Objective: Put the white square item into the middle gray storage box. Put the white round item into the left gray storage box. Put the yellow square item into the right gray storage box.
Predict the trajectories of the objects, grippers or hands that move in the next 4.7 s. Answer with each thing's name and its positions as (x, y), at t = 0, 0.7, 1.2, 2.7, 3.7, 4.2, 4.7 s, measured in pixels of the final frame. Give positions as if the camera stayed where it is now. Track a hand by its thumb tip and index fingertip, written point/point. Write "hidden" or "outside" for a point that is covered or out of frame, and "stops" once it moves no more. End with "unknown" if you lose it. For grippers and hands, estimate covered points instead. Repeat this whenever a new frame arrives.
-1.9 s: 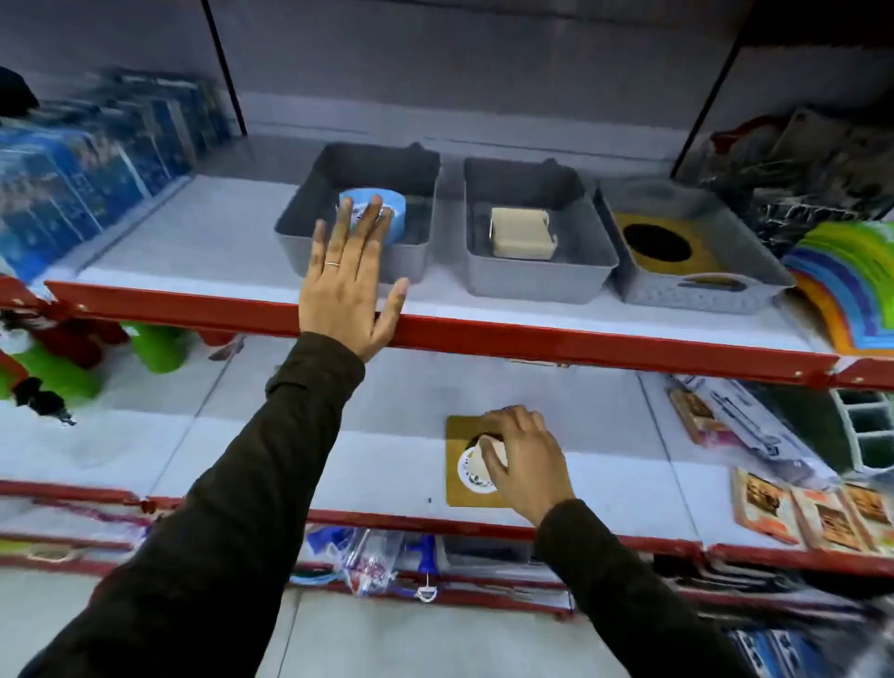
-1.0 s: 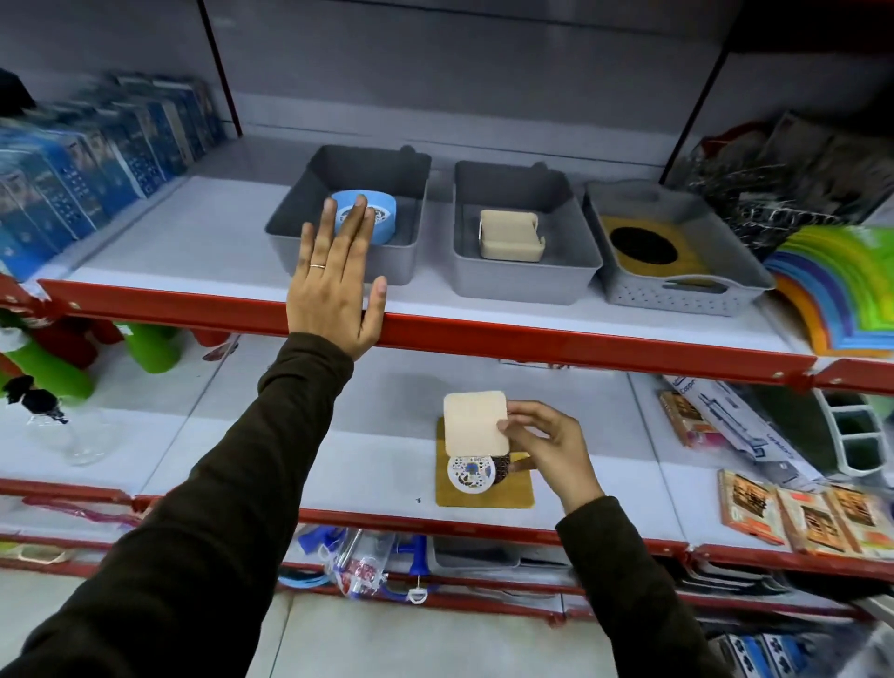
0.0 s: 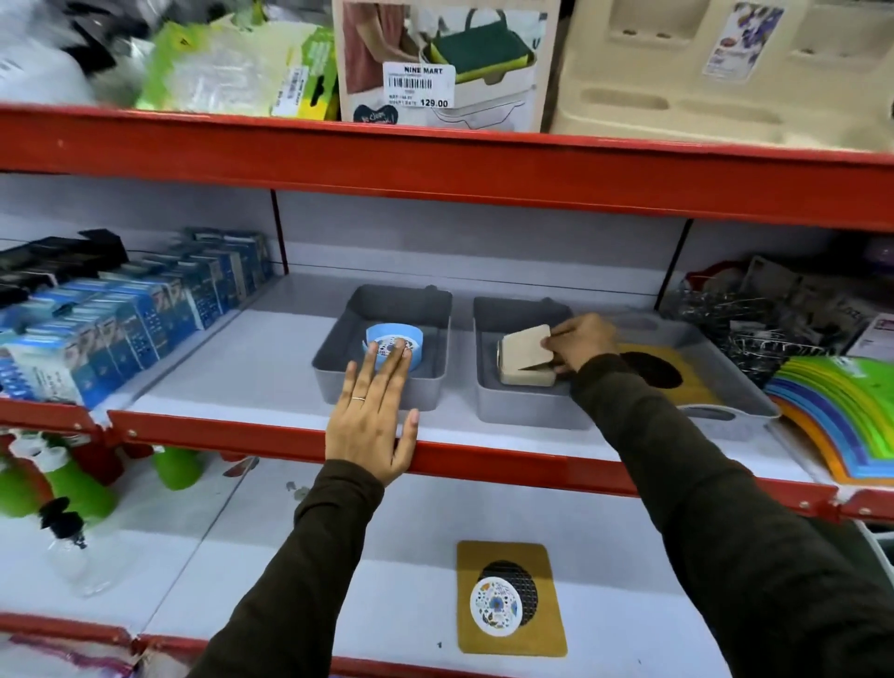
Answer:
white round patterned coaster: (496, 605) (496, 605) (495, 607) (395, 343) stops
yellow square mat with black mesh circle: (510, 594) (510, 594) (510, 594) (510, 594) (505, 592) (505, 603) (525, 459)
left hand: (413, 407)/(396, 355) (414, 406)/(399, 353) (414, 405)/(397, 352) (414, 410)/(388, 355) (449, 605)/(443, 598) (443, 641)/(446, 610) (436, 505)/(438, 462)
right hand: (544, 342)/(550, 339) (493, 530)/(498, 542) (487, 626)/(508, 587) (426, 326)/(425, 326) (554, 626)/(558, 606) (573, 655)/(568, 618) (618, 528)/(614, 476)

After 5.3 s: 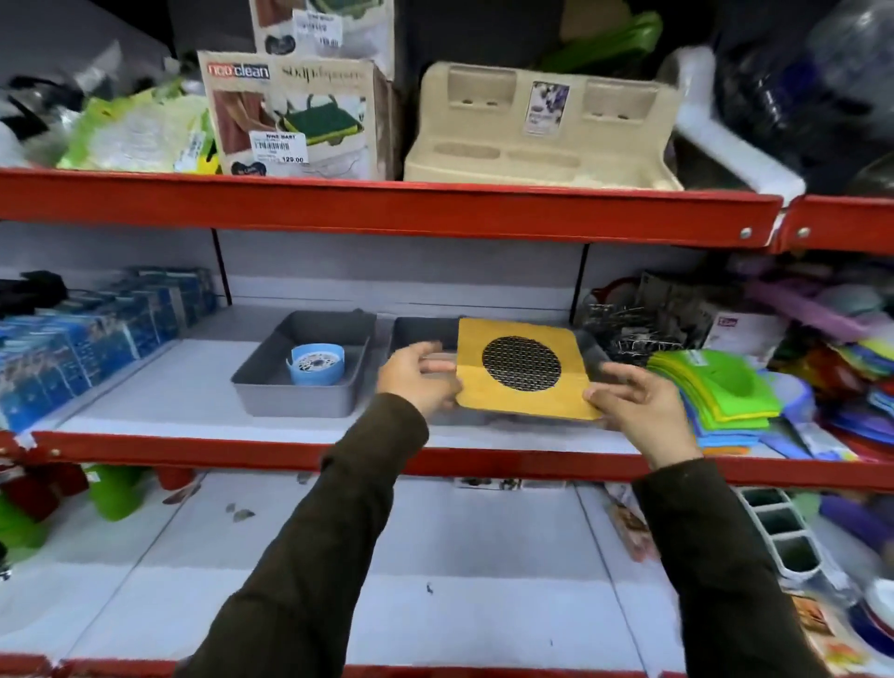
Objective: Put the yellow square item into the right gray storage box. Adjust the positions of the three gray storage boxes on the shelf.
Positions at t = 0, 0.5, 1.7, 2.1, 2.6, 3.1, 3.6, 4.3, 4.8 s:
yellow square mat with black mesh circle: (522, 366) (556, 363) (552, 378) (552, 378) (552, 378) (552, 378) (552, 378) (557, 375) (558, 368)
left hand: (456, 387)/(440, 350) (521, 362)/(513, 351) (300, 361)/(304, 347) (296, 365)/(302, 352) (290, 330)/(305, 349) (408, 363)/(422, 346) (421, 347)/(423, 361) (550, 397)/(538, 375) (566, 394)/(541, 384)
right hand: (589, 396)/(597, 371) (610, 367)/(599, 367) (349, 348)/(330, 339) (325, 355)/(317, 342) (316, 334)/(306, 334) (448, 364)/(438, 353) (452, 365)/(449, 361) (576, 376)/(568, 366) (566, 395)/(559, 379)

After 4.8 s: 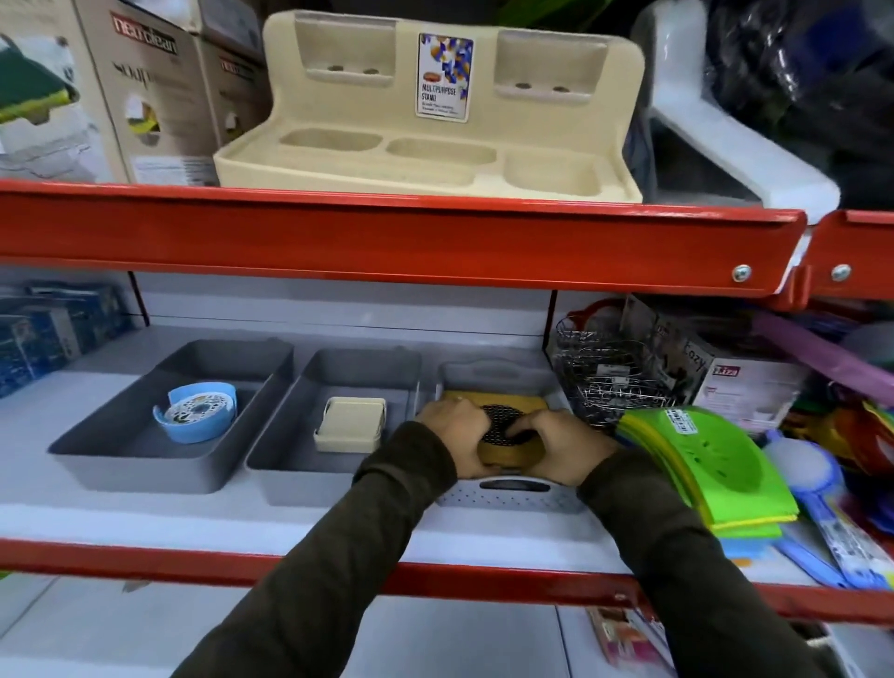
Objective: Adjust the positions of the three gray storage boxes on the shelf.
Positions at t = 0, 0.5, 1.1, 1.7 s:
yellow square mat with black mesh circle: (503, 426) (495, 424) (486, 476) (486, 476)
gray storage box: (335, 426) (335, 426) (325, 476) (320, 478)
gray perforated storage basket with handles: (506, 440) (505, 439) (492, 494) (479, 520)
left hand: (506, 466)/(480, 447) (483, 420)/(450, 418) (372, 565)/(384, 547) (130, 538)/(172, 478)
right hand: (506, 468)/(504, 440) (501, 451)/(494, 435) (455, 560)/(438, 539) (310, 592)/(301, 533)

